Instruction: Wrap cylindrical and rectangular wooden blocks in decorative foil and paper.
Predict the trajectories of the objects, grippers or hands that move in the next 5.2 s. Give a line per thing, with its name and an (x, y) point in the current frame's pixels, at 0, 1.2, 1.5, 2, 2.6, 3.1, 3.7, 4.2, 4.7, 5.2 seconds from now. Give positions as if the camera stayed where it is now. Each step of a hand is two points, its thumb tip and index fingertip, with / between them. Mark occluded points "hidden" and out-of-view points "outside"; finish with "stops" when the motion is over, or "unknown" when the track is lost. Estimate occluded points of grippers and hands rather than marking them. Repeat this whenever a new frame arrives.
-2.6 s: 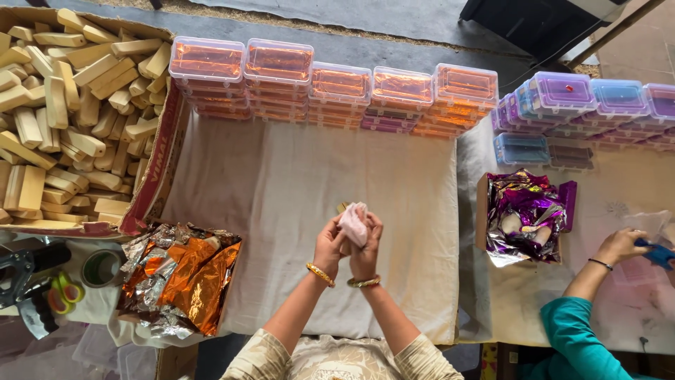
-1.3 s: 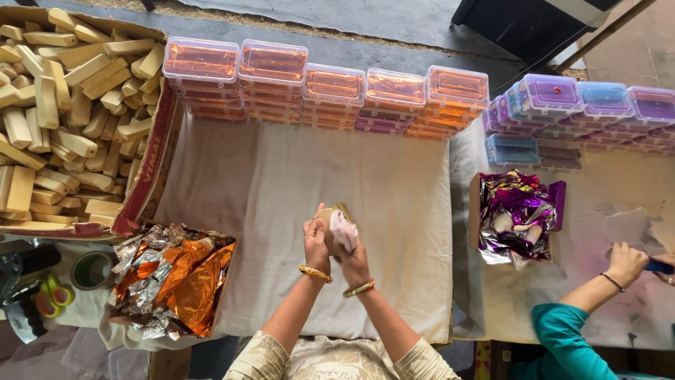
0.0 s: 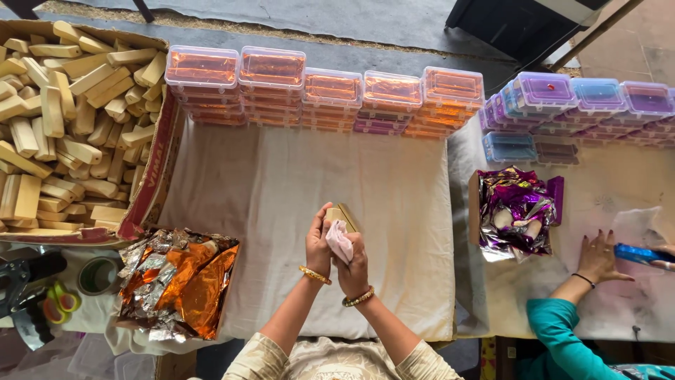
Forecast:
pale pink wiping cloth: (340, 241) (347, 232) (357, 223) (360, 214) (360, 219) (353, 233) (303, 219) (326, 226) (375, 221) (349, 216)
plain rectangular wooden block: (332, 220) (338, 235) (339, 239) (344, 243) (345, 232) (332, 232) (285, 228) (305, 229) (325, 238) (337, 237)
left hand: (329, 219)/(331, 204) (327, 225)/(334, 213) (337, 225)/(340, 210) (347, 230)/(346, 214) (348, 228)/(347, 213) (346, 234)/(340, 218) (296, 219)/(286, 212) (319, 226)/(310, 215) (332, 229)/(330, 217) (341, 235)/(339, 217)
right hand: (337, 249)/(339, 242) (343, 238)/(348, 233) (351, 228)/(352, 223) (356, 220)/(358, 211) (353, 225)/(354, 213) (350, 251)/(354, 233) (447, 328)/(452, 334) (430, 290)/(443, 279) (373, 223)/(377, 221) (344, 221)/(346, 211)

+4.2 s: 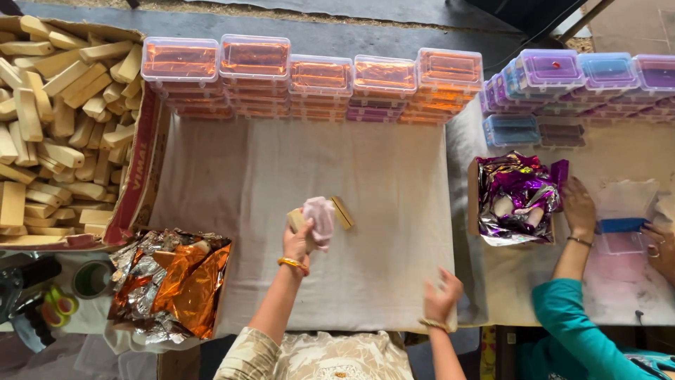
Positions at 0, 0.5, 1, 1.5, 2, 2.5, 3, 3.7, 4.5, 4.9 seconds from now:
pale pink wiping cloth: (320, 220) (369, 213) (342, 210) (341, 216) (335, 214) (330, 228) (322, 237) (327, 228) (336, 228) (327, 226)
plain rectangular wooden block: (298, 224) (319, 232) (330, 232) (328, 227) (325, 218) (322, 209) (309, 209) (311, 217) (314, 226) (319, 247)
left hand: (312, 220)/(304, 209) (326, 224)/(324, 211) (334, 230)/(331, 211) (326, 228)/(330, 216) (317, 214)/(328, 200) (314, 209)/(320, 194) (302, 202)/(300, 185) (312, 213)/(326, 202) (300, 216)/(304, 204) (307, 217)/(319, 205)
right hand: (428, 280)/(441, 269) (368, 215)/(372, 213) (336, 215)/(338, 205) (341, 216)/(338, 207) (330, 215)/(334, 211) (324, 231)/(328, 224) (316, 240)/(323, 234) (323, 236)/(329, 223) (334, 227)/(335, 219) (322, 229)/(326, 220)

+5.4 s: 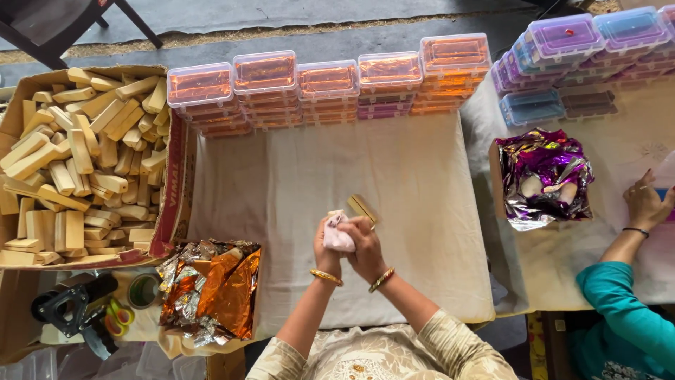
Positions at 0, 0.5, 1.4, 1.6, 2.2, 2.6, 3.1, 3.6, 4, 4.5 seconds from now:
pale pink wiping cloth: (337, 233) (355, 214) (350, 211) (351, 223) (348, 212) (354, 237) (364, 222) (372, 217) (403, 217) (395, 224)
plain rectangular wooden block: (348, 236) (348, 228) (348, 236) (332, 223) (349, 242) (339, 217) (344, 220) (332, 225) (320, 224) (318, 223)
left hand: (330, 222)/(335, 214) (349, 231)/(349, 220) (337, 220)/(337, 205) (321, 216)/(320, 205) (333, 220)/(341, 208) (316, 216)/(315, 212) (352, 226)/(352, 214) (333, 221)/(329, 213) (320, 217)/(309, 211) (262, 210)/(256, 200)
right hand: (342, 240)/(341, 226) (359, 223)/(353, 211) (351, 217)/(348, 208) (349, 230)/(349, 220) (344, 216)/(347, 208) (353, 240)/(355, 230) (354, 225)/(358, 216) (368, 224)/(370, 214) (411, 221)/(408, 212) (402, 230)/(397, 213)

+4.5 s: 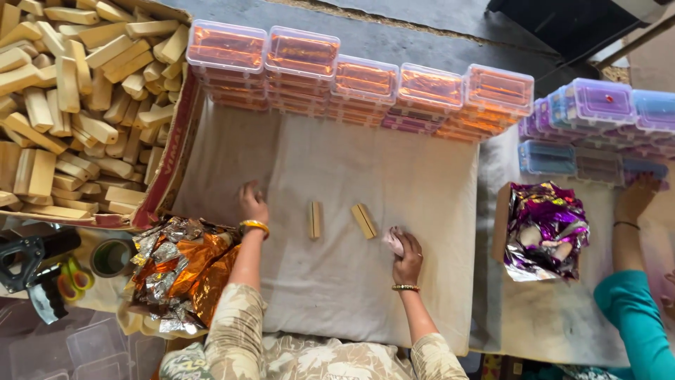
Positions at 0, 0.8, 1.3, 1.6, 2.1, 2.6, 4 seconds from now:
pale pink wiping cloth: (392, 242) (393, 243) (359, 226) (363, 229) (351, 240) (368, 234) (371, 220)
plain rectangular wooden block: (315, 221) (315, 221) (330, 223) (335, 228) (333, 235) hidden (330, 237)
grooved rectangular wooden block: (364, 221) (364, 221) (359, 212) (348, 227) (342, 237) (341, 238) (356, 211)
left hand: (259, 193)/(256, 181) (234, 186)/(213, 170) (325, 236)/(320, 214) (335, 238)/(328, 220) (338, 245)/(328, 226) (344, 244)/(337, 219) (355, 211)/(355, 202)
right hand: (397, 249)/(398, 232) (395, 256)/(400, 233) (361, 236)/(365, 214) (355, 238)/(363, 224) (348, 251)/(350, 242) (362, 241)/(367, 232) (365, 226)/(365, 215)

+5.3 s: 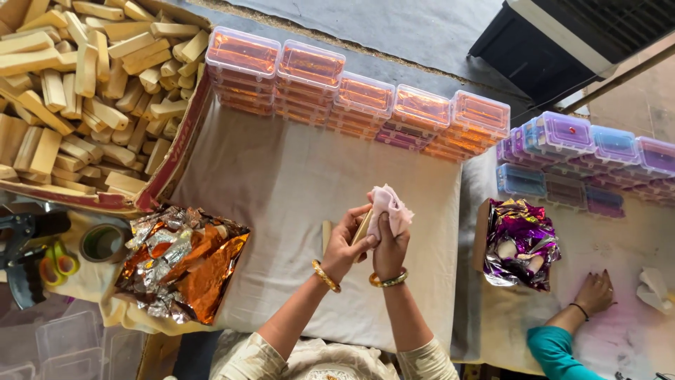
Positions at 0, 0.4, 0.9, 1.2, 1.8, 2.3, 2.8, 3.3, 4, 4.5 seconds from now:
pale pink wiping cloth: (389, 210) (392, 225) (375, 250) (398, 226) (390, 219) (397, 215) (383, 210) (361, 229) (286, 221) (287, 223)
grooved rectangular wooden block: (363, 229) (363, 233) (363, 205) (371, 252) (371, 236) (371, 239) (360, 230) (319, 209) hidden hidden
left hand: (374, 235)/(370, 206) (374, 245)/(374, 220) (365, 226)/(366, 194) (367, 235)/(372, 211) (362, 217)/(375, 195) (362, 219)/(380, 208) (361, 211)/(365, 193) (320, 217)/(319, 200) (279, 223)/(278, 221) (280, 227)/(280, 222)
right hand: (385, 212)/(380, 201) (391, 229)/(385, 218) (383, 248)/(391, 224) (391, 230)/(401, 202) (386, 228)/(380, 214) (392, 222)/(396, 198) (372, 214)/(372, 201) (363, 234)/(363, 224) (299, 226)/(285, 217) (294, 227)/(283, 217)

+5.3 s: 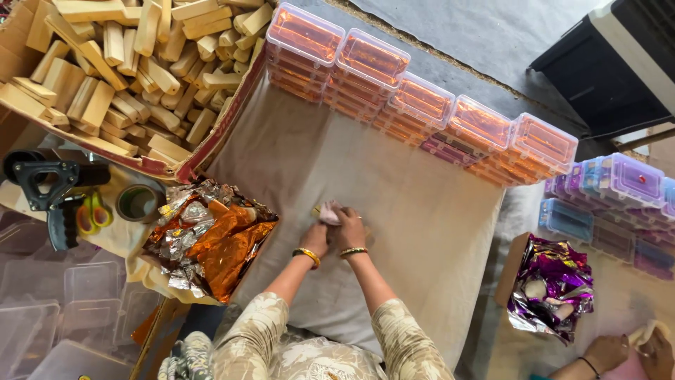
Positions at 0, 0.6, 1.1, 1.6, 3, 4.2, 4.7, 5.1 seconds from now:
pale pink wiping cloth: (329, 214) (342, 224) (335, 224) (332, 236) (342, 229) (387, 246) (339, 241) (341, 243)
grooved rectangular wooden block: (319, 212) (326, 231) (324, 224) hidden (321, 222) stops
left hand: (326, 235)/(329, 222) (321, 236)/(324, 221) (335, 244)/(329, 218) (316, 242)/(318, 235) (317, 232)/(317, 220) (349, 249)/(350, 242) (333, 243)/(332, 224) (333, 242)/(332, 220)
right hand: (335, 219)/(332, 205) (352, 230)/(344, 217) (337, 232)/(339, 221) (342, 244)/(335, 228) (342, 247)/(340, 230) (390, 260)/(392, 239) (339, 251)/(334, 234) (345, 253)/(335, 237)

